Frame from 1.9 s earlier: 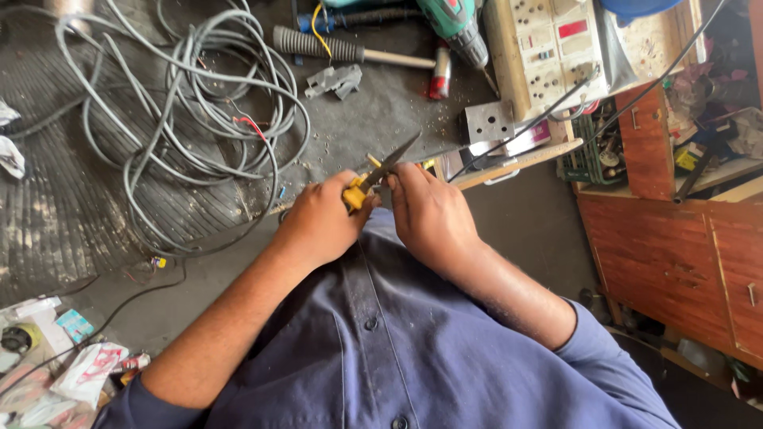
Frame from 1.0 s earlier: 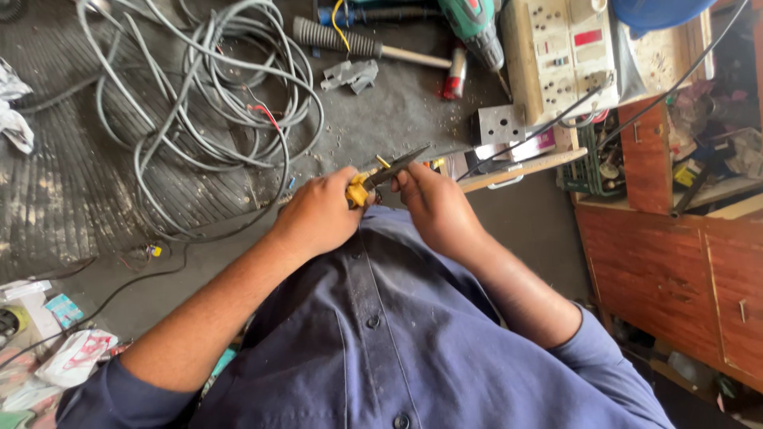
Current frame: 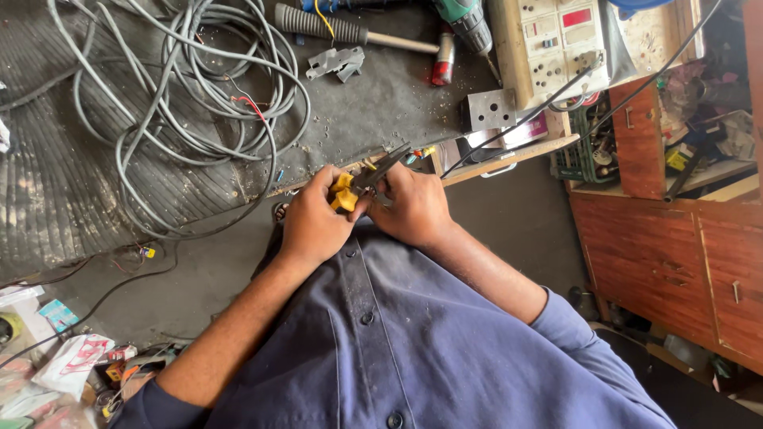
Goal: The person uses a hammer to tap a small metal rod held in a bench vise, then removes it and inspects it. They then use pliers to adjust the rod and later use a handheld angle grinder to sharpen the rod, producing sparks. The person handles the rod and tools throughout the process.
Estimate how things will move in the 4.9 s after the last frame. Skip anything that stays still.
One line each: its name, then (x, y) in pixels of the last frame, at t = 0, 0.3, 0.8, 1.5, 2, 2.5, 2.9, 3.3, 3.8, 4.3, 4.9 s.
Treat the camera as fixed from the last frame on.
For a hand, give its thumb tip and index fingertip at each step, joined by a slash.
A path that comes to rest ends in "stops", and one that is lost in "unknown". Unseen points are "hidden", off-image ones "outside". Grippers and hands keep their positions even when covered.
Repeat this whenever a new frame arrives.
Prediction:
yellow-handled long-nose pliers: (351, 189) (350, 192) (339, 185) (342, 196) (324, 191) (290, 177) (255, 160) (228, 174) (210, 194) (200, 203) (180, 168)
small yellow-handled screwdriver: (377, 174) (378, 175) (377, 183) (360, 203) (340, 203) hidden hidden hidden hidden hidden hidden
left hand: (369, 199)/(346, 185) (369, 199)/(349, 188) (359, 191)/(342, 153) (343, 186)/(344, 138) (321, 180)/(328, 144) (300, 176)/(290, 153) (252, 178)/(261, 141) (232, 189)/(235, 163) (204, 211)/(205, 182) (203, 214)/(198, 188) (194, 177)/(187, 164)
right hand: (362, 200)/(387, 184) (361, 189)/(394, 190) (385, 195)/(381, 201) (372, 209)/(359, 220) (351, 210)/(343, 223) (298, 216)/(305, 188) (243, 192)/(280, 165) (210, 206)/(242, 190) (183, 230)/(221, 211) (194, 228)/(211, 211) (194, 212)/(237, 225)

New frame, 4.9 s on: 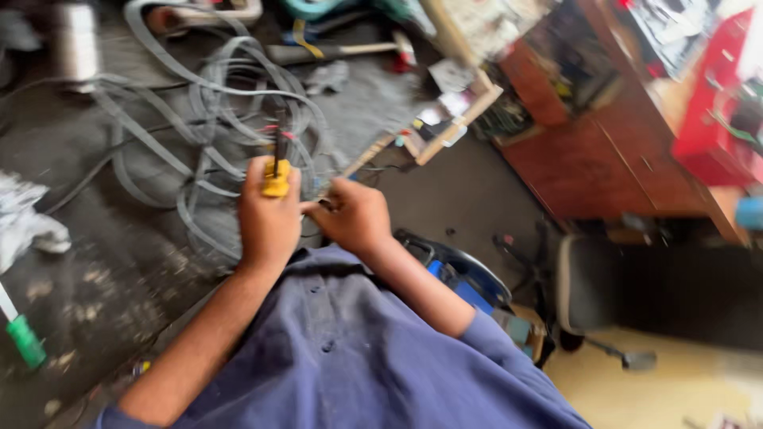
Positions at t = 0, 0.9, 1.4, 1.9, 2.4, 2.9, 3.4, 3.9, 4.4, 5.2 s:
yellow-handled long-nose pliers: (278, 176) (295, 163) (325, 142) (374, 116) (365, 115) (359, 98) stops
small yellow-handled screwdriver: hidden (338, 148) (365, 120) (386, 98) (403, 80) (427, 71) (411, 61) (414, 73) (382, 115) (337, 169)
left hand: (295, 176)/(283, 171) (312, 150)/(303, 130) (322, 128)/(321, 112) (371, 104)/(371, 99) (388, 107)/(369, 95) (553, 78)/(556, 63) (607, 96)/(603, 80) (438, 64)/(426, 60) (371, 95)/(378, 103) (356, 151)/(346, 157)
right hand: (299, 208)/(334, 206) (351, 152)/(336, 152) (376, 125)/(377, 129) (413, 70)/(406, 87) (411, 59)/(399, 85) (430, 83)/(417, 61) (418, 74)/(402, 59) (425, 82)/(417, 72) (417, 59)/(410, 38) outside

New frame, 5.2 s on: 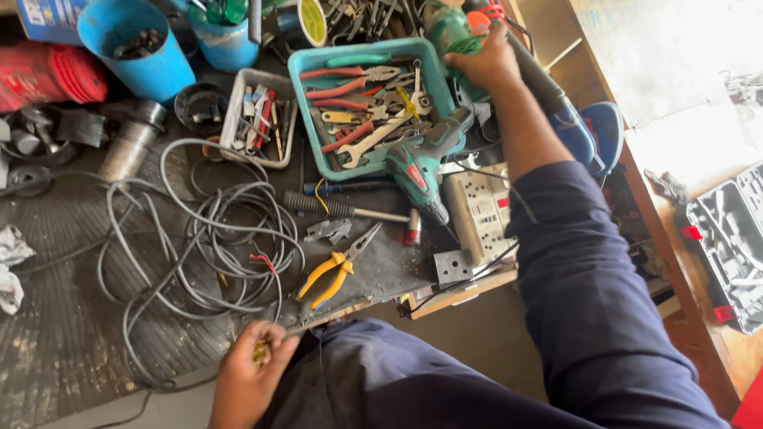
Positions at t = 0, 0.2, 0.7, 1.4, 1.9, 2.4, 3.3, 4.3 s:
yellow-handled long-nose pliers: (342, 261) (341, 264) (292, 239) (273, 261) stops
small yellow-handled screwdriver: (261, 352) hidden hidden hidden hidden hidden outside outside
green angle grinder with green cord: (459, 45) (485, 51) (383, 278) (331, 282) stops
left hand: (292, 338)/(281, 338) (331, 311)/(336, 294) (283, 262)/(293, 240) (286, 354)/(295, 304) (239, 360)/(241, 347) (309, 400)/(309, 388) outside/(296, 403) outside
right hand: (446, 58)/(502, 16) (470, 61)/(521, 25) (370, 310)/(402, 281) (279, 383)/(278, 352) (322, 355)/(325, 333) (341, 380)/(322, 337) outside outside

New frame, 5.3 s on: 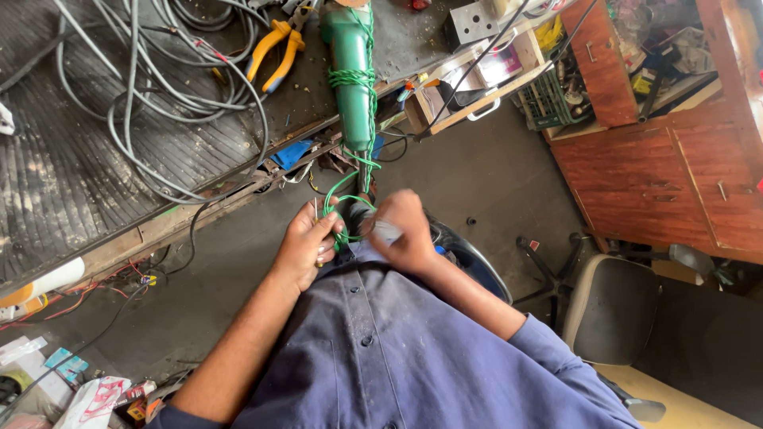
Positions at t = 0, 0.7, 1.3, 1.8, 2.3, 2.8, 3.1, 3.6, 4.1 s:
small yellow-handled screwdriver: (318, 232) (316, 223) (314, 215) (313, 216) (312, 217) (312, 215) (312, 214) (311, 213) hidden
left hand: (332, 215)/(337, 203) (340, 237)/(351, 215) (335, 210)/(337, 202) (341, 251)/(345, 250) (331, 209)/(336, 203) (329, 234)/(334, 226) (324, 216)/(332, 212) (324, 208)/(325, 204) (330, 238)/(329, 238)
right hand: (367, 228)/(368, 222) (371, 207)/(383, 180) (351, 228)/(344, 221) (385, 172)/(378, 160) (351, 228)/(342, 218) (395, 180)/(381, 172) (361, 223)/(348, 208) (342, 237)/(332, 230) (348, 210)/(357, 201)

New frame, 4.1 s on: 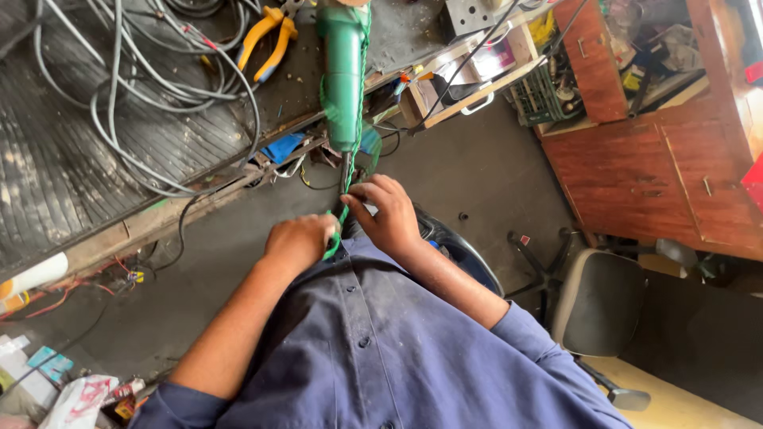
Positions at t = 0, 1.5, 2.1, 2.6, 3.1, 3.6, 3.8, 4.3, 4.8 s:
green angle grinder with green cord: (343, 69) (344, 63) (342, 43) (360, 23) outside (357, 16) (354, 32) (340, 62) (340, 62)
left hand: (326, 231)/(325, 231) (364, 136)/(348, 130) (338, 122)/(343, 126) (359, 116)/(352, 113) (371, 104)/(353, 101) (352, 102)/(348, 108) (323, 118)/(339, 133) (341, 170)/(345, 166) (377, 174)/(377, 179)
right hand: (345, 203)/(354, 194) (395, 16)/(390, 3) outside/(375, 4) (371, 44)/(378, 33) outside outside outside (423, 168)/(430, 154) (417, 192)/(395, 198)

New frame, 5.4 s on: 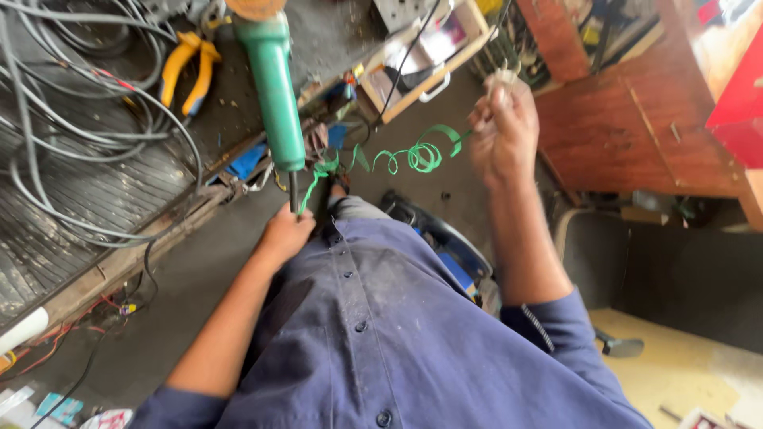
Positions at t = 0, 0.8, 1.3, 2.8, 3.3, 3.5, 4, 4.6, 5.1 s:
small yellow-handled screwdriver: (311, 173) (264, 101) (256, 65) (183, 73) (196, 61) (206, 56) (215, 24) (215, 28) (223, 27)
green angle grinder with green cord: (273, 83) (279, 48) (275, 48) (282, 32) (274, 25) stops
left hand: (313, 217)/(310, 215) (311, 106)/(264, 95) (308, 83)/(253, 62) (191, 80)/(179, 63) (215, 53)/(194, 38) (219, 52)/(201, 33) (224, 38)/(214, 25) (224, 43)/(216, 33) (233, 45)/(222, 31)
right hand: (497, 95)/(494, 83) outside outside (284, 66)/(298, 11) (291, 56)/outside (288, 52)/outside (290, 53)/outside (293, 56)/outside (292, 55)/outside

